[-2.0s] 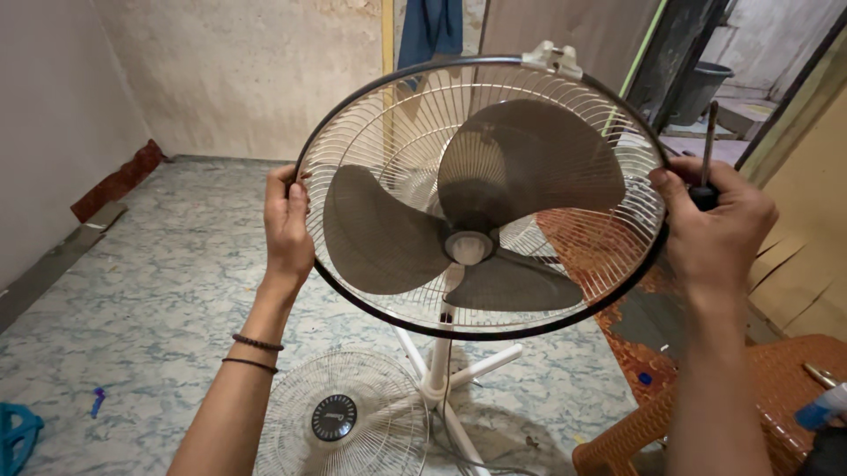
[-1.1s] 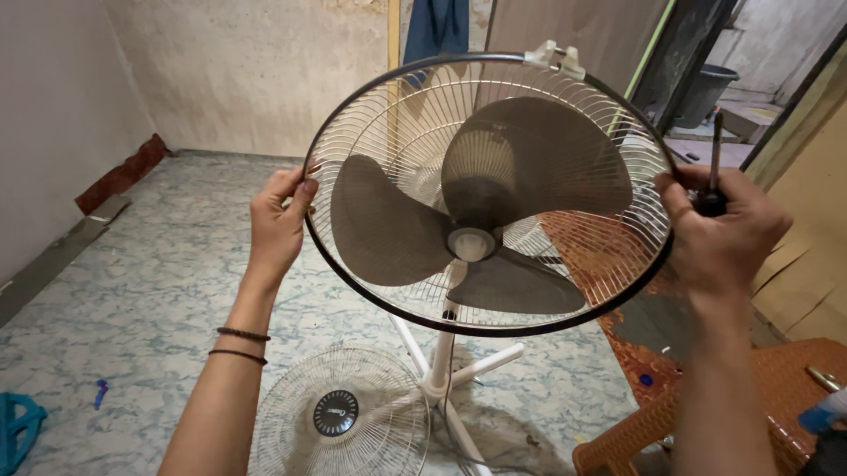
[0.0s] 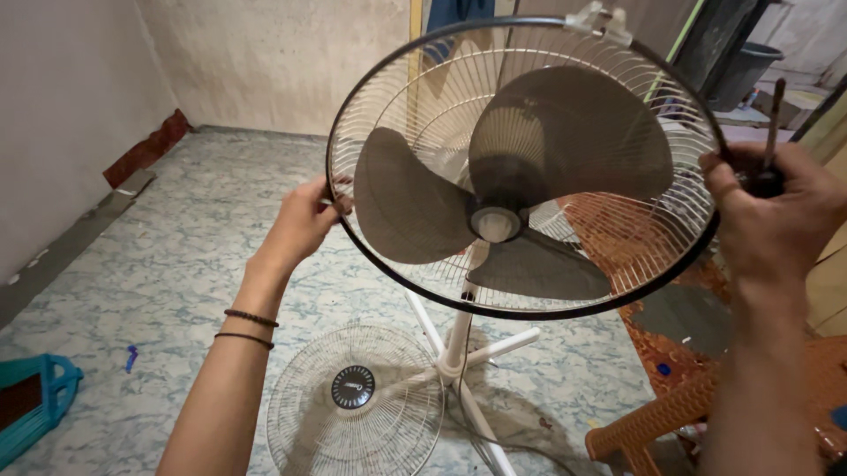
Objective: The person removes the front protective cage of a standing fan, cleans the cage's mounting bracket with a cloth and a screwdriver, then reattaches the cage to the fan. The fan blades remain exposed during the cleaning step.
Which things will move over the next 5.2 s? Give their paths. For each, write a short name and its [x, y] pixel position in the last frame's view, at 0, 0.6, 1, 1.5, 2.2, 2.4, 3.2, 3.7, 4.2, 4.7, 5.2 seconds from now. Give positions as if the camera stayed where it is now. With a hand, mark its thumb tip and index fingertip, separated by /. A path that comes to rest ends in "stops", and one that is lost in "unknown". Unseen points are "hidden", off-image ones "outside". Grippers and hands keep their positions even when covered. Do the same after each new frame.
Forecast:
black fan guard ring: [527, 168] [524, 166] [526, 166] [519, 167] [513, 170] stops
left hand: [348, 204]/[349, 187] [384, 273]/[389, 262] [436, 296]/[440, 296] [464, 310]/[460, 304] [515, 315]/[513, 308] [497, 312]/[502, 307] [498, 309]/[507, 315] [495, 308]/[505, 313] [497, 307]/[506, 313] [497, 308]/[503, 315] [489, 309]/[500, 312]
right hand: [717, 159]/[727, 147] [715, 156]/[724, 145] [713, 154]/[723, 146] [716, 157]/[726, 146] [719, 163]/[722, 159] [720, 164]/[726, 158] [720, 169]/[725, 160] stops

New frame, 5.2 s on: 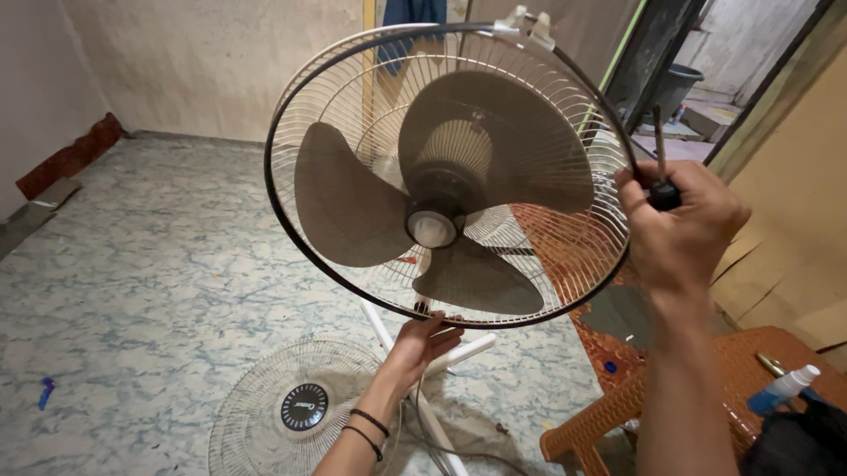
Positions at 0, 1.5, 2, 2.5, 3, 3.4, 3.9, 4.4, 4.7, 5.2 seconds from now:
black fan guard ring: [451, 175] [446, 185] [455, 185] [460, 188] [458, 192] [458, 191] [459, 187] [457, 183] [458, 185] [458, 178]
black-handled screwdriver: [662, 171] [667, 174] [667, 177] [672, 170] [669, 167] [669, 171] [671, 171] [664, 192] [662, 208] [648, 251]
left hand: [437, 315]/[449, 318] [267, 187]/[279, 185] [264, 172]/[290, 191] [262, 169]/[282, 163] [272, 170]/[281, 162] [278, 181]/[283, 172] [277, 186]/[283, 173] [275, 188]/[278, 174] [270, 192]/[279, 178] [270, 192]/[277, 182]
right hand: [636, 179]/[636, 173] [628, 177]/[639, 176] [628, 180]/[637, 176] [634, 183]/[637, 173] [633, 176]/[631, 170] [626, 181]/[631, 174] [622, 182]/[632, 179] [628, 194]/[632, 190] [629, 207]/[632, 199] [615, 229]/[623, 244]

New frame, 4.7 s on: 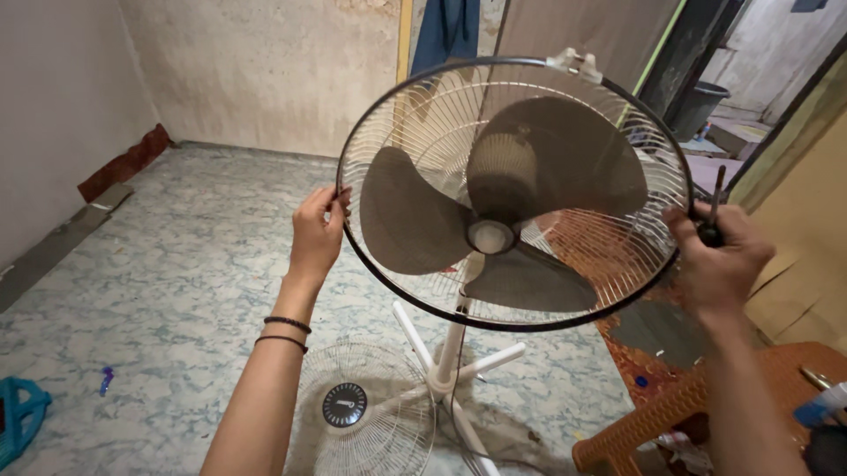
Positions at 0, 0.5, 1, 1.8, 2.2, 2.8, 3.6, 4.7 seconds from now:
black fan guard ring: [515, 193] [514, 187] [513, 188] [513, 183] [519, 176] [520, 174] [521, 175] [481, 214]
black-handled screwdriver: [712, 217] [695, 258] [650, 300] [533, 354] [508, 358] [506, 355] [453, 349] [647, 366]
left hand: [341, 197]/[348, 185] [342, 197]/[347, 188] [346, 198]/[349, 195] [344, 196]/[347, 189] [345, 197]/[347, 191] [341, 200]/[346, 192] [334, 198]/[340, 190] [335, 200]/[342, 201]
right hand: [679, 215]/[682, 209] [662, 237]/[669, 252] [625, 273]/[630, 297] [538, 318]/[535, 330] [509, 321]/[507, 326] [504, 318]/[503, 327] [461, 310]/[453, 318] [635, 358]/[633, 366]

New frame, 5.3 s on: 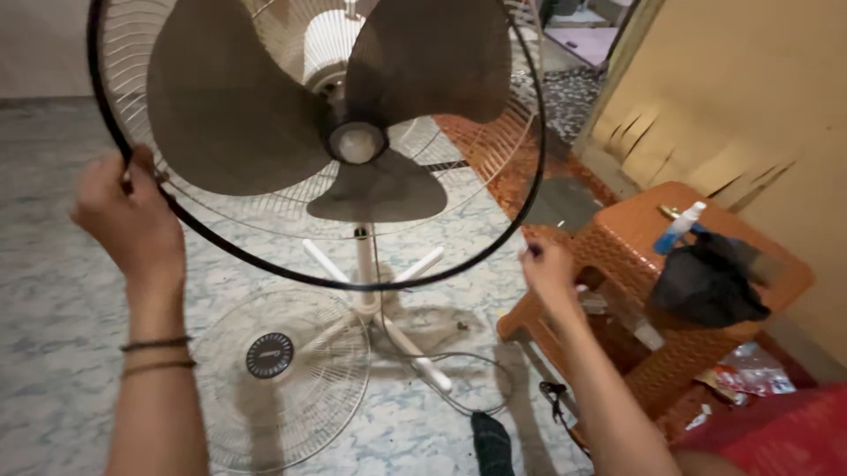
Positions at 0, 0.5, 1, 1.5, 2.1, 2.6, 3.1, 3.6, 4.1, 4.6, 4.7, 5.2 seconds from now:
black fan guard ring: [318, 106] [418, 272] [540, 256] [585, 271] [579, 242] [337, 121] [334, 100] [337, 85] [344, 93] stops
black-handled screwdriver: [532, 247] [529, 250] [708, 258] [718, 249] hidden hidden hidden hidden hidden hidden hidden hidden
left hand: [129, 159]/[144, 161] [205, 245]/[203, 247] [428, 194]/[424, 187] [483, 193]/[481, 185] [441, 149]/[430, 143] [69, 17]/[78, 8] [101, 41]/[98, 9] [95, 44]/[117, 24] [114, 42]/[118, 25] [108, 41]/[92, 14] [107, 41]/[96, 18] [121, 53]/[109, 32]
right hand: [525, 250]/[527, 243] [533, 253]/[531, 251] [713, 257]/[700, 252] [696, 251]/[707, 252] [796, 211]/[733, 207] [553, 4]/outside outside outside [512, 6]/outside [506, 12]/outside stops

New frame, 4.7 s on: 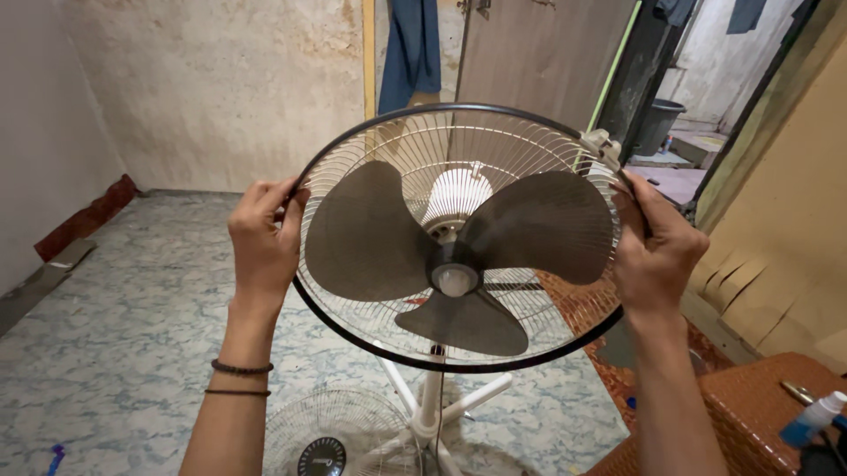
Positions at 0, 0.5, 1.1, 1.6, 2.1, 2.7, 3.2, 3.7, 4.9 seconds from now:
black fan guard ring: [463, 237] [462, 240] [467, 236] [470, 232] [472, 239] [472, 238] [471, 252] [507, 241] [427, 340]
left hand: [303, 190]/[302, 175] [308, 196]/[303, 180] [299, 209]/[304, 181] [292, 219]/[297, 202] [298, 221]/[296, 209] [295, 218]/[292, 209] [287, 212]/[283, 198] [271, 218]/[274, 199] [205, 288]/[214, 299]
right hand: [618, 191]/[630, 166] [621, 194]/[627, 170] [616, 189]/[624, 167] [620, 194]/[622, 174] [617, 191]/[618, 170] [617, 195]/[622, 174] [635, 190]/[634, 180] [692, 174]/[683, 158] [599, 184]/[598, 162]

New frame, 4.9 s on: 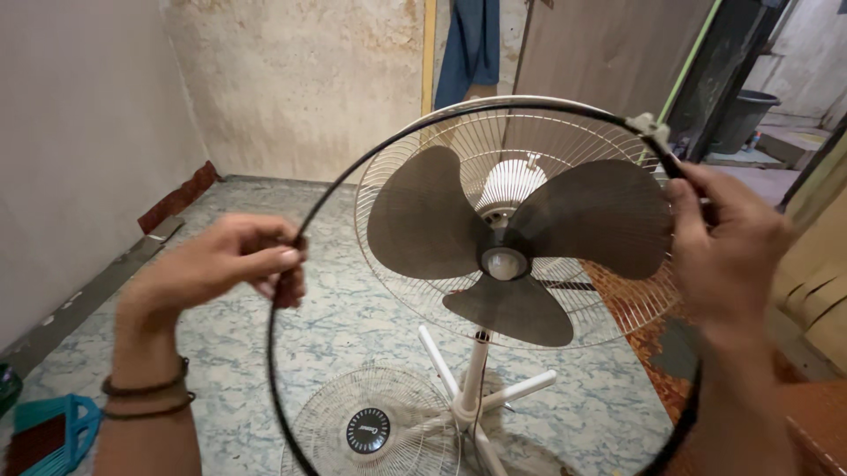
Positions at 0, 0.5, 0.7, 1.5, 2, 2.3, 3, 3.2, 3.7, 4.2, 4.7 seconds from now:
black fan guard ring: [487, 317] [243, 321] [126, 357] [298, 290] [416, 377] [424, 362] [470, 367] [479, 360] [517, 243] [517, 233] [521, 226]
left hand: [294, 255]/[299, 267] outside/[13, 315] outside [352, 205]/[355, 221] [417, 249]/[414, 223] [367, 198]/[361, 168] [346, 217]/[341, 217] [361, 213]/[350, 216] [361, 170]/[363, 154] [353, 171]/[348, 163] [364, 178]/[366, 173]
right hand: [673, 175]/[674, 153] [530, 219]/[540, 178] [466, 252]/[467, 216] [413, 298]/[423, 268] [517, 222]/[522, 218] [576, 209]/[578, 206] [645, 218]/[642, 206] [656, 216]/[652, 206] [693, 191]/[698, 174] [699, 184]/[704, 175] [693, 191]/[702, 177]

